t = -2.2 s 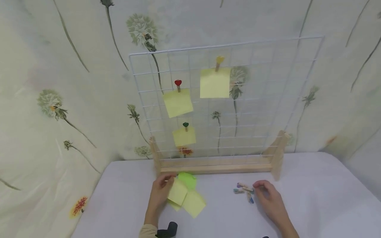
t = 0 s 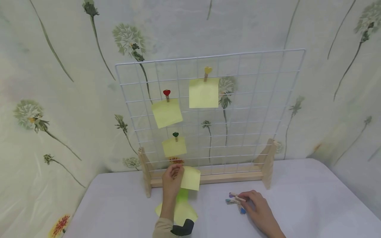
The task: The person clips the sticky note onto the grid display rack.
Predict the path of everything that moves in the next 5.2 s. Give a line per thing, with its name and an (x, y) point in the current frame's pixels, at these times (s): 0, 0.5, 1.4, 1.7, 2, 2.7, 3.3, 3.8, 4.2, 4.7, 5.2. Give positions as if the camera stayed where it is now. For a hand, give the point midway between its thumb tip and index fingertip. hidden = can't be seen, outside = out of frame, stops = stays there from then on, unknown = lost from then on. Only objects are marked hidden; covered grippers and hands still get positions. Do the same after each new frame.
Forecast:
yellow sticky note: (190, 178) (193, 174) (194, 170) stops
wooden clip with teal heart: (240, 199) (244, 198) (242, 198) (242, 196) (243, 196) (246, 195) (247, 195) (247, 196) (247, 195) (250, 191) (245, 189)
left hand: (190, 165) (192, 161) (193, 157) stops
right hand: (245, 195) (252, 190) (249, 195) (251, 191) (251, 190) (254, 189) (255, 189) (255, 189) (256, 189) (258, 186) (252, 185)

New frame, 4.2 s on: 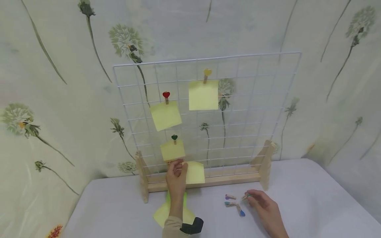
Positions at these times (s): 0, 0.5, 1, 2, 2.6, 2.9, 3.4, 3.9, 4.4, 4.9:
wooden clip with teal heart: (246, 196) (249, 192) (243, 191) (223, 178) (213, 171) (210, 170) (207, 163) (203, 161) (201, 159) (200, 160)
right hand: (254, 191) (256, 187) (251, 186) (229, 174) (220, 167) (217, 166) (214, 160) (211, 157) (208, 157) (207, 157)

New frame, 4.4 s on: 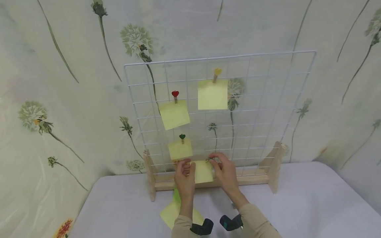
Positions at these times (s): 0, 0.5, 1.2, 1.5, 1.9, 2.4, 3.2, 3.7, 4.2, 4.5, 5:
left hand: (200, 160) (200, 160) (200, 160) (200, 160) (201, 160) (201, 160) (203, 161) (203, 162) (201, 164) (204, 167) (203, 168)
right hand: (216, 158) (215, 157) (214, 157) (214, 157) (213, 157) (213, 157) (216, 157) (227, 160) (233, 169) (240, 175) (246, 179)

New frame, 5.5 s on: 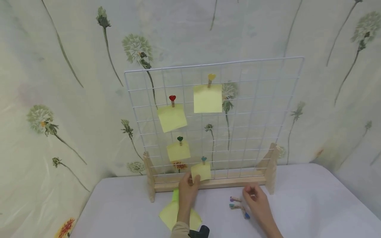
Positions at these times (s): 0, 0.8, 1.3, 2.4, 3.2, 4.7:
left hand: (205, 172) (207, 180) (203, 178) (183, 185) (175, 190) (171, 193)
right hand: (250, 187) (256, 191) (256, 191) (256, 193) (255, 193) (256, 198)

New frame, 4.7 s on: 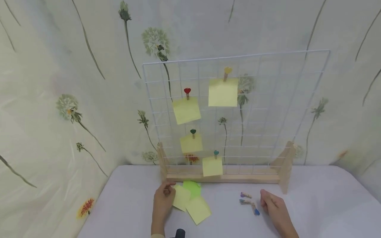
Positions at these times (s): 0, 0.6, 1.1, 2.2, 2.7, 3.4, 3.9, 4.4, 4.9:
yellow sticky note: (180, 197) (171, 187) (180, 186) (226, 169) (238, 163) (242, 161) (240, 162) (241, 163) (244, 164)
wooden clip with blue heart: (255, 209) (255, 209) (255, 209) (255, 209) (255, 209) (255, 209) (252, 207) (251, 207) (261, 194)
left hand: (182, 184) (176, 175) (183, 174) (222, 161) (234, 155) (236, 155) (236, 155) (237, 155) (239, 156)
right hand: (267, 194) (265, 198) (265, 197) (266, 194) (265, 197) (263, 194) (259, 201) (260, 206) (269, 193)

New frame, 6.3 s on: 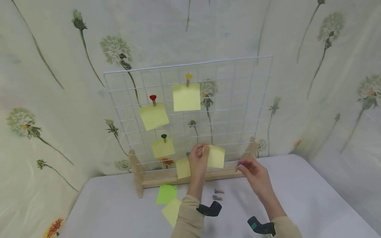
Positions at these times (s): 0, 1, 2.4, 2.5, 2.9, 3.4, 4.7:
yellow sticky note: (215, 157) (218, 139) (218, 122) (218, 121) (219, 118) (219, 114) (221, 110)
wooden clip with blue heart: (238, 167) (238, 148) (238, 125) (238, 123) (239, 116) (237, 111) (226, 94)
left hand: (215, 144) (218, 129) (213, 112) (214, 111) (214, 108) (215, 104) (215, 102)
right hand: (244, 162) (244, 145) (249, 127) (250, 126) (252, 118) (249, 113) (237, 96)

